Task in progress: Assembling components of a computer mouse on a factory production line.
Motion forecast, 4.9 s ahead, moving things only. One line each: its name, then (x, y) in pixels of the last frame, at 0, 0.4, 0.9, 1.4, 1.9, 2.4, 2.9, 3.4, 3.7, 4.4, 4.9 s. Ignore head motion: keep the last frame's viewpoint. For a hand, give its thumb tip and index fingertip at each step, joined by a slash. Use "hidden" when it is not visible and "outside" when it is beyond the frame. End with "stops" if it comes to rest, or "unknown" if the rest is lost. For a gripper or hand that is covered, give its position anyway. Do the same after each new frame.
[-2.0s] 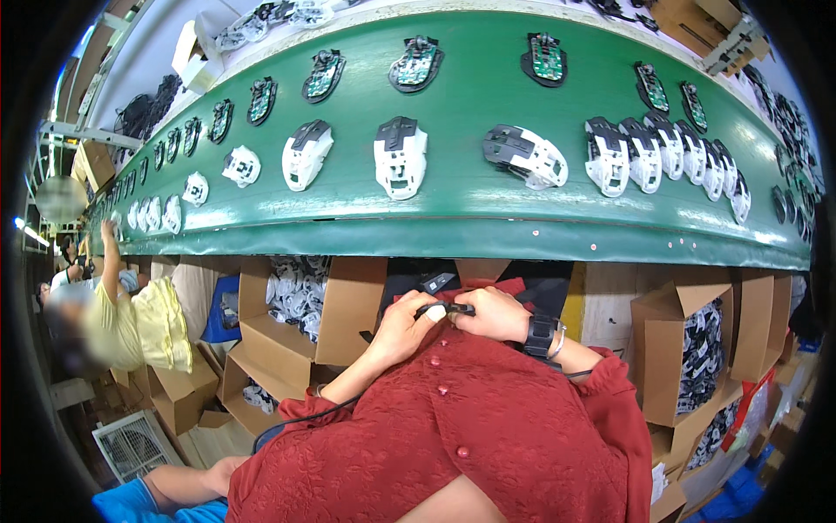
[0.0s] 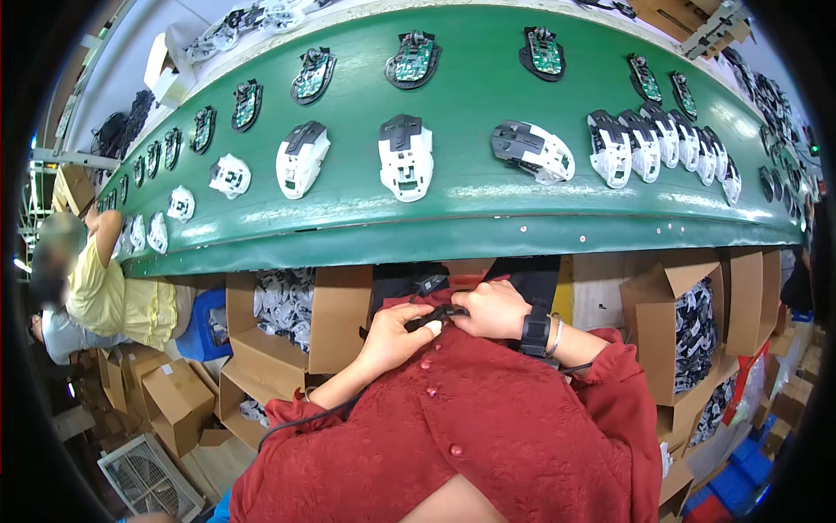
black wrist camera with strap and cable: hidden hidden hidden hidden hidden hidden (307, 364) (390, 222) (407, 198) (395, 114) (378, 122)
left hand: (436, 329)/(431, 310) (439, 334)/(433, 317) (433, 333)/(428, 318) (434, 341)/(427, 310) (399, 293)/(398, 276) (339, 275)/(339, 255) (365, 141)/(346, 121) (365, 289)/(365, 202) (403, 209)/(415, 166) (410, 142)/(401, 72) (402, 146)/(389, 74)
right hand: (458, 318)/(463, 310) (468, 315)/(470, 308) (459, 318)/(462, 310) (454, 318)/(457, 314) (452, 335)/(443, 315) (456, 324)/(444, 311) (297, 361)/(293, 351) (294, 93)/(299, 133) (328, 101)/(321, 91) (417, 164)/(423, 132) (414, 160)/(413, 131)

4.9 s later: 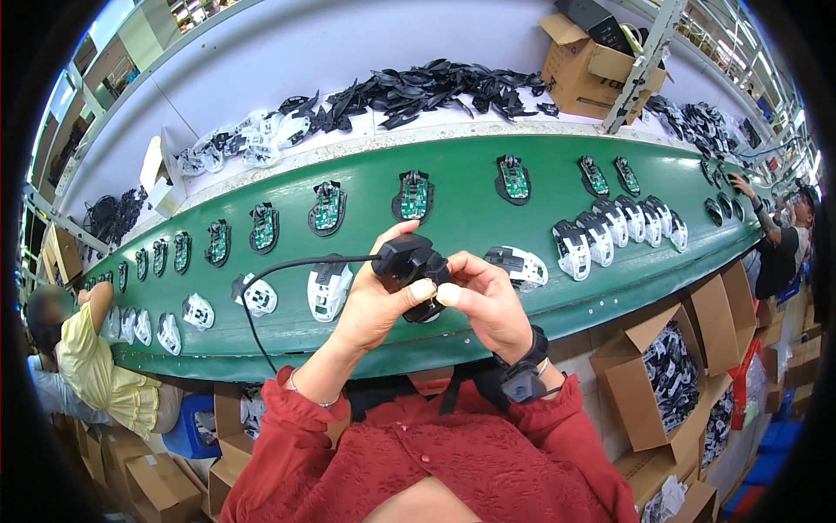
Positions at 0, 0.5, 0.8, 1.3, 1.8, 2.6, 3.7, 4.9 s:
black wrist camera with strap and cable: (410, 267) (407, 267) (395, 281) (385, 286) (370, 299) (300, 331) (327, 379) (325, 368)
left hand: (432, 287)/(410, 223) (432, 300)/(399, 219) (402, 302)/(393, 234) (401, 313)/(406, 298) (376, 326)/(358, 312) (332, 347)/(302, 337) (300, 369)/(293, 352) (265, 341)/(309, 337)
right hand: (443, 298)/(437, 274) (431, 292)/(436, 256) (419, 304)/(421, 287) (399, 254)/(400, 251) (367, 251)/(374, 245) (282, 279)/(287, 272) (346, 325)/(346, 315) (337, 316)/(330, 322)

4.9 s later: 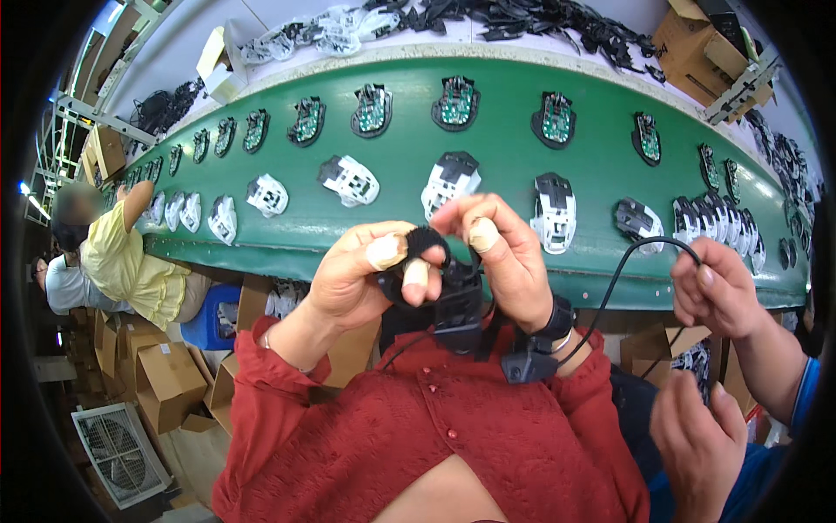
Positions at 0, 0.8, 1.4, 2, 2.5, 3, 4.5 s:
black wrist camera with strap and cable: (451, 294) (379, 166) (363, 189) (246, 213) (230, 148) (237, 171) (212, 339)
left hand: (377, 246)/(435, 248) (333, 172)/(344, 152) (355, 139)/(326, 82) (134, 201)/(86, 145) (147, 112)/(117, 40) (189, 115)/(165, 60) (126, 425)/(136, 411)
right hand: (481, 229)/(464, 234) (386, 184)/(376, 190) (368, 210)/(369, 205) (287, 214)/(278, 204) (242, 126)/(237, 137) (259, 152)/(237, 155) (273, 327)/(249, 325)

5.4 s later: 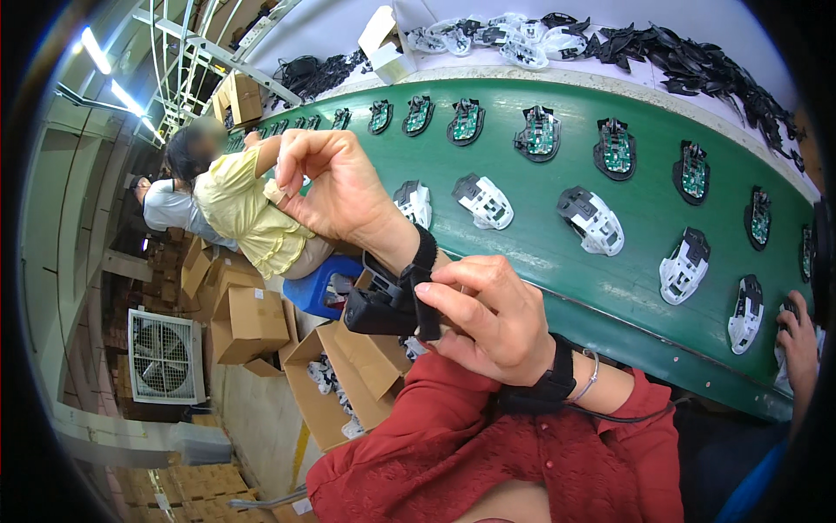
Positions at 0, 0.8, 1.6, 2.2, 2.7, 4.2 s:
black wrist camera with strap and cable: (392, 303) (381, 316) (462, 303) (477, 352) (488, 360) (479, 311)
left hand: (268, 181)/(275, 177) (358, 123)/(378, 117) (604, 151)/(569, 163) (658, 388)/(646, 331) (671, 404)/(664, 378) (578, 265)/(602, 221)
right hand: (448, 320)/(429, 295) (424, 339)/(423, 294) (503, 291)/(498, 268) (541, 288)/(533, 249) (553, 280)/(535, 248) (656, 314)/(685, 284)

